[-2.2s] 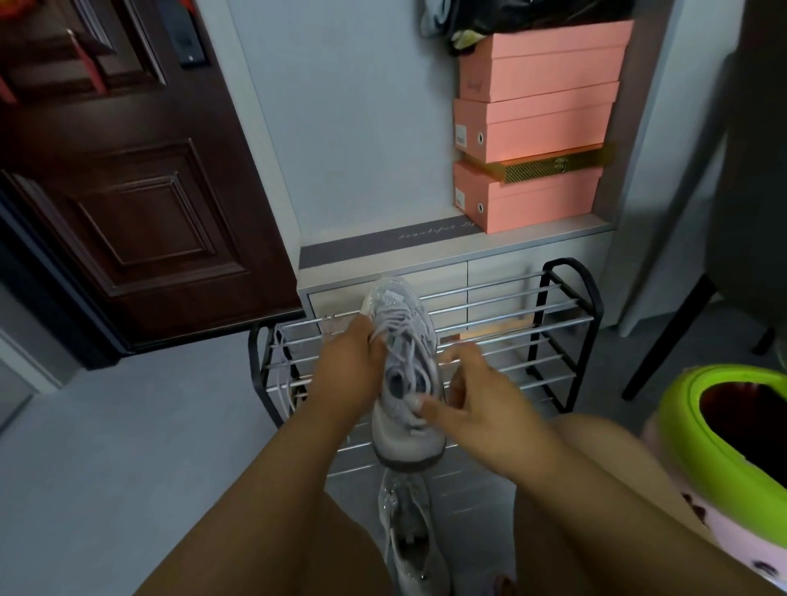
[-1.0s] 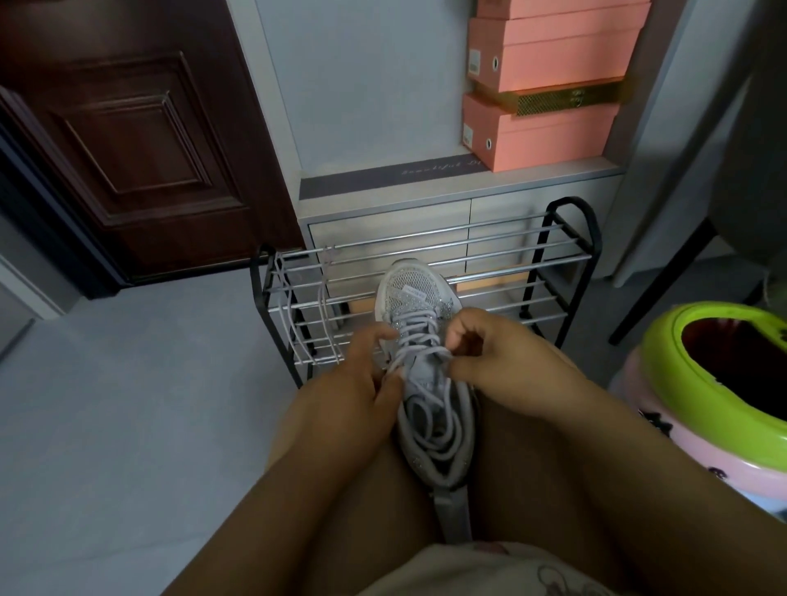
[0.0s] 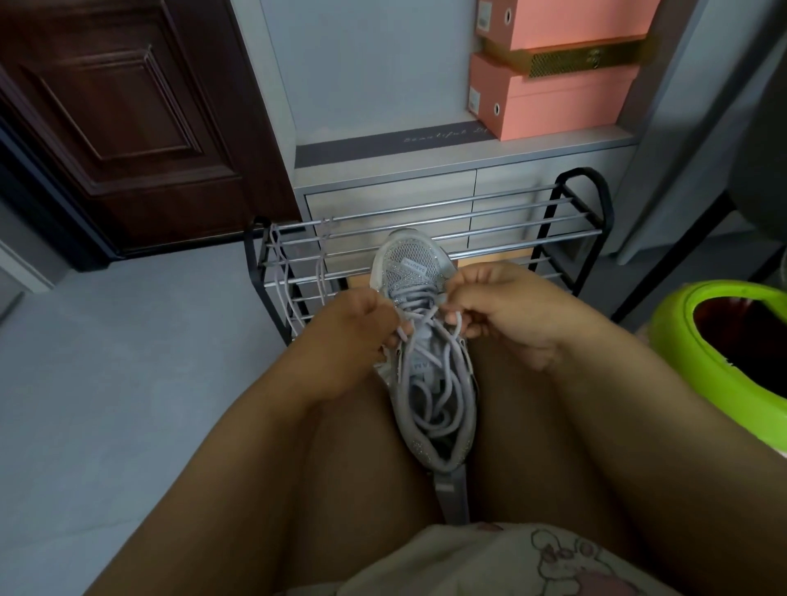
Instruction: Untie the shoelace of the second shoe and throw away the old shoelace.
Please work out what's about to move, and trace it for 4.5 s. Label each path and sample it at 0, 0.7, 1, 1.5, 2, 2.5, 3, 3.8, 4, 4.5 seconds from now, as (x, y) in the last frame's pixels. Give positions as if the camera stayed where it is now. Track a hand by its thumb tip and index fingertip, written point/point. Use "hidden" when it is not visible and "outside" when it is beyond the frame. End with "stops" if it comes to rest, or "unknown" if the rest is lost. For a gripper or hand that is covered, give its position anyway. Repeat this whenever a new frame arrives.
gray shoelace: (424, 332) (421, 324) (421, 327) (421, 318) (418, 320) (421, 313) (418, 323) (417, 315) (423, 317) (420, 323)
left hand: (398, 310)/(405, 330) (354, 309)/(351, 317) (391, 337)/(397, 347) (302, 301)/(315, 324) (404, 327)/(391, 345) (277, 245)/(308, 274) (410, 317)/(388, 349) (353, 300)/(354, 331) (380, 292)/(385, 307) (394, 305)/(388, 336)
right hand: (437, 308)/(443, 309) (497, 294)/(507, 285) (455, 325)/(462, 321) (529, 234)/(528, 266) (429, 332)/(457, 333) (550, 205)/(558, 239) (433, 332)/(464, 335) (571, 185)/(581, 219) (488, 282)/(497, 290) (432, 301)/(458, 324)

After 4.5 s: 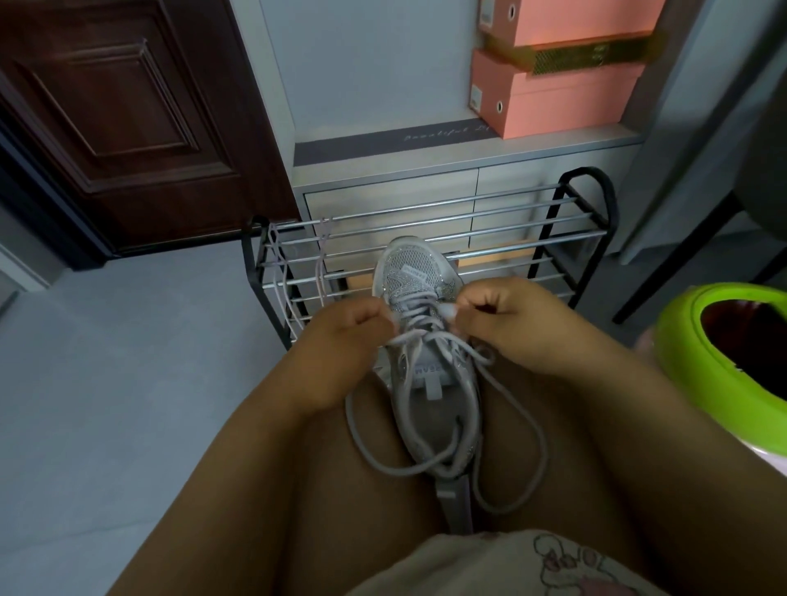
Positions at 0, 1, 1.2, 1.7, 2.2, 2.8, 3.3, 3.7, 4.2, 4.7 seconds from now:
gray shoelace: (427, 334) (429, 331) (427, 330) (430, 331) (427, 326) (426, 324) (425, 318) stops
left hand: (397, 312)/(391, 344) (400, 311)/(403, 321) (399, 310)/(392, 310) (409, 310)/(406, 323) (384, 296)/(386, 301) (406, 315)/(391, 350) (333, 294)/(338, 319) (406, 313)/(395, 336) (330, 262)/(349, 270) (414, 317)/(390, 345)
right hand: (437, 308)/(464, 331) (448, 311)/(447, 297) (442, 308)/(450, 294) (445, 319)/(454, 302) (462, 297)/(470, 276) (450, 324)/(459, 324) (490, 290)/(498, 299) (429, 314)/(457, 334) (457, 296)/(464, 307) (430, 311)/(457, 321)

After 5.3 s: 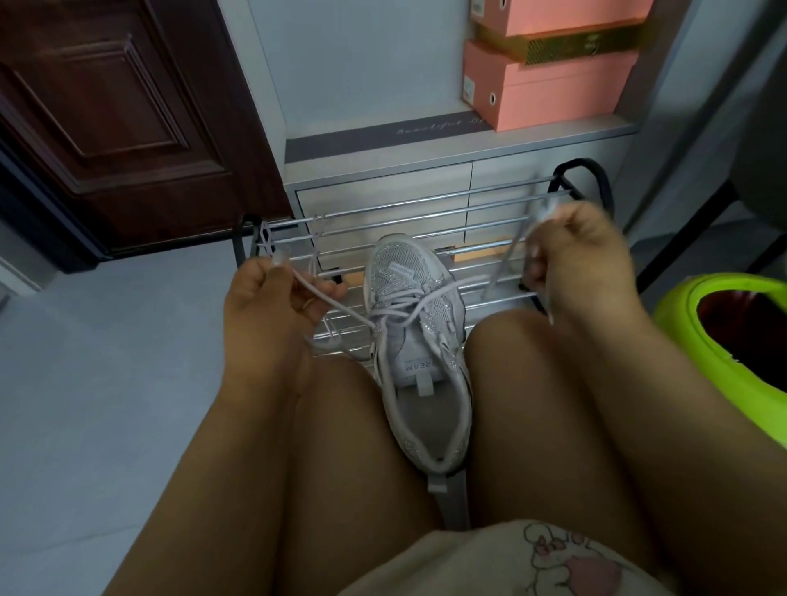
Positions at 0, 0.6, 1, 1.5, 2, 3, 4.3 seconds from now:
gray shoelace: (408, 307) (414, 311) (417, 319) (414, 325) (421, 338) (415, 307) (416, 309)
left hand: (283, 260)/(298, 269) (380, 329)/(390, 324) (395, 300)/(395, 311) (400, 301)/(400, 314) (415, 299)/(383, 332) (339, 290)/(341, 303) (371, 308)/(370, 317)
right hand: (535, 221)/(538, 234) (443, 321)/(450, 312) (426, 301)/(441, 308) (410, 311)/(417, 305) (430, 319)/(437, 319) (473, 273)/(489, 271) (443, 299)/(448, 280)

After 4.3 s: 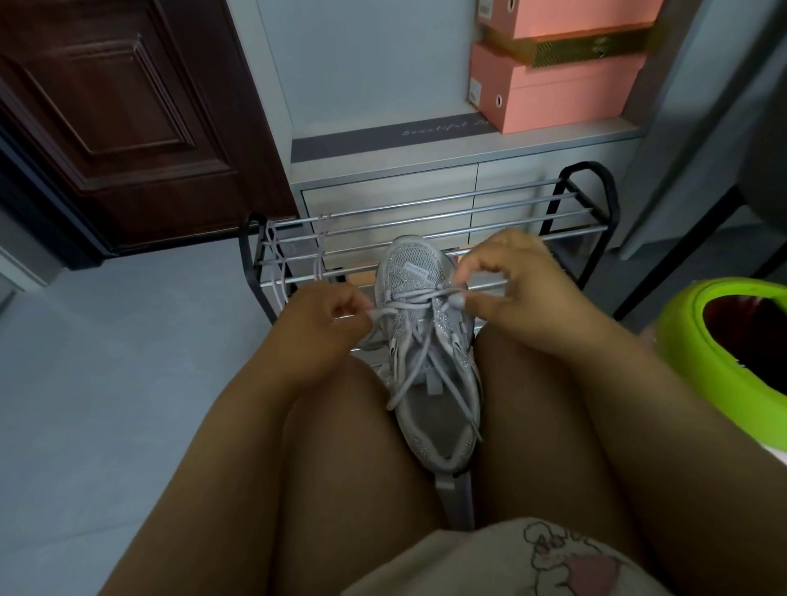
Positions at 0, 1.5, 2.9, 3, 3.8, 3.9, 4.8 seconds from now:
gray shoelace: (422, 310) (419, 307) (415, 297) (415, 297) (398, 305) (396, 299) (408, 244)
left hand: (377, 307)/(376, 317) (395, 304)/(380, 322) (369, 295)/(375, 320) (368, 299)/(376, 322) (374, 257)/(391, 291) (382, 263)/(387, 291) (395, 149)/(411, 168)
right hand: (449, 299)/(454, 281) (439, 309)/(458, 316) (445, 300)/(457, 312) (452, 297)/(456, 311) (415, 299)/(415, 295) (412, 298)/(427, 298) (401, 224)/(412, 239)

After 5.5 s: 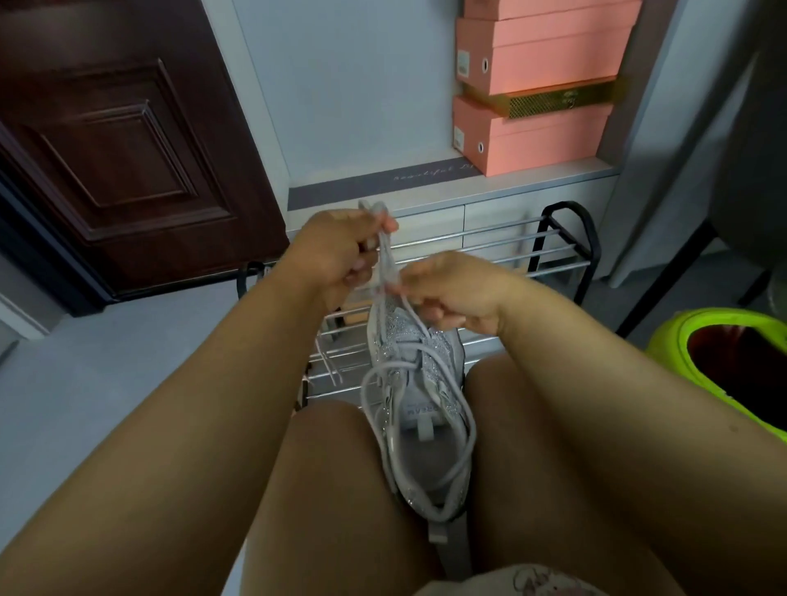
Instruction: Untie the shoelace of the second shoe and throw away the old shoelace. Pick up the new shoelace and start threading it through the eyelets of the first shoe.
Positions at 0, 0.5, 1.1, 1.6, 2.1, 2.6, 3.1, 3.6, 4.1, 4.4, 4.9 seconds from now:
gray shoelace: (392, 295) (411, 300) (425, 262) (406, 220) (424, 211) (437, 237) (551, 302) (754, 314) hidden hidden hidden
left hand: (382, 215)/(396, 230) (413, 272)/(423, 300) (436, 278)/(436, 305) (419, 172)/(423, 196) (418, 162)/(426, 173) (358, 176)/(372, 192) (570, 268)/(573, 291) (716, 302)/(724, 299) (591, 278)/(608, 280) (480, 262)/(493, 266) (321, 300)/(328, 297)
right hand: (388, 278)/(395, 298) (406, 223)/(399, 246) (418, 202)/(410, 227) (401, 236)/(421, 178) (407, 245)/(433, 243) (516, 302)/(520, 311) (552, 297)/(539, 264) (768, 295)/(762, 293) (765, 338)/(769, 331) (596, 285)/(602, 290) (397, 275)/(397, 279)

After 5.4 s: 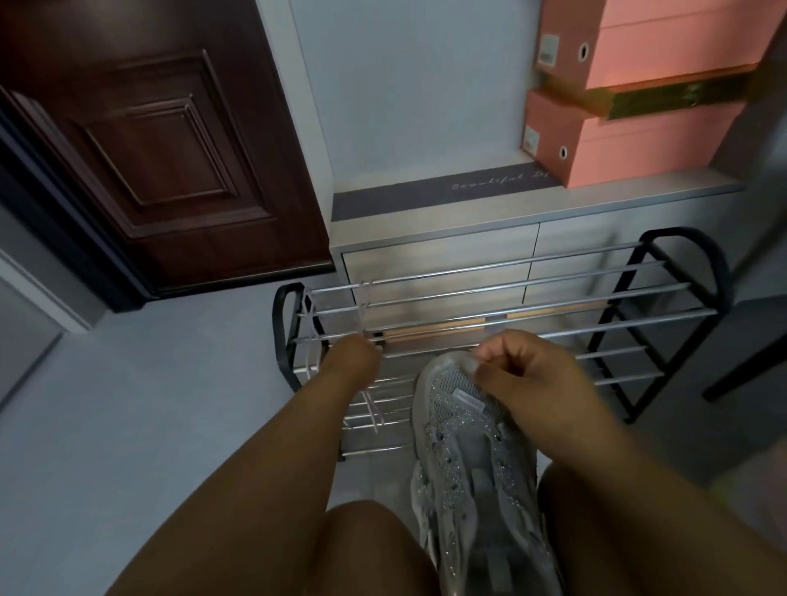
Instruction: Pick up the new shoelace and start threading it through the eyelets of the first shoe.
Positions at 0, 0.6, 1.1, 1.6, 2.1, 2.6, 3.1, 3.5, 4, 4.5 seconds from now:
pale pink shoelace: (366, 362) (408, 300) (445, 336) (568, 302) (500, 298) (465, 231) (442, 234) (474, 300) (491, 307) (538, 325)
left hand: (369, 350)/(371, 352) (395, 237)/(399, 240) (345, 222)/(348, 207) (531, 280)/(534, 279) (482, 203)/(512, 233) (381, 159)/(393, 192) (322, 138)/(341, 146) (453, 191)/(485, 204) (466, 215)/(479, 224) (515, 334)/(525, 351)
right hand: (459, 358)/(472, 374) (484, 291)/(485, 304) (602, 224)/(602, 229) (554, 187)/(532, 201) (530, 250)/(519, 237) (545, 258)/(538, 302) (590, 311)/(582, 334) (487, 279)/(477, 284) (469, 306)/(467, 338) (516, 249)/(504, 273)

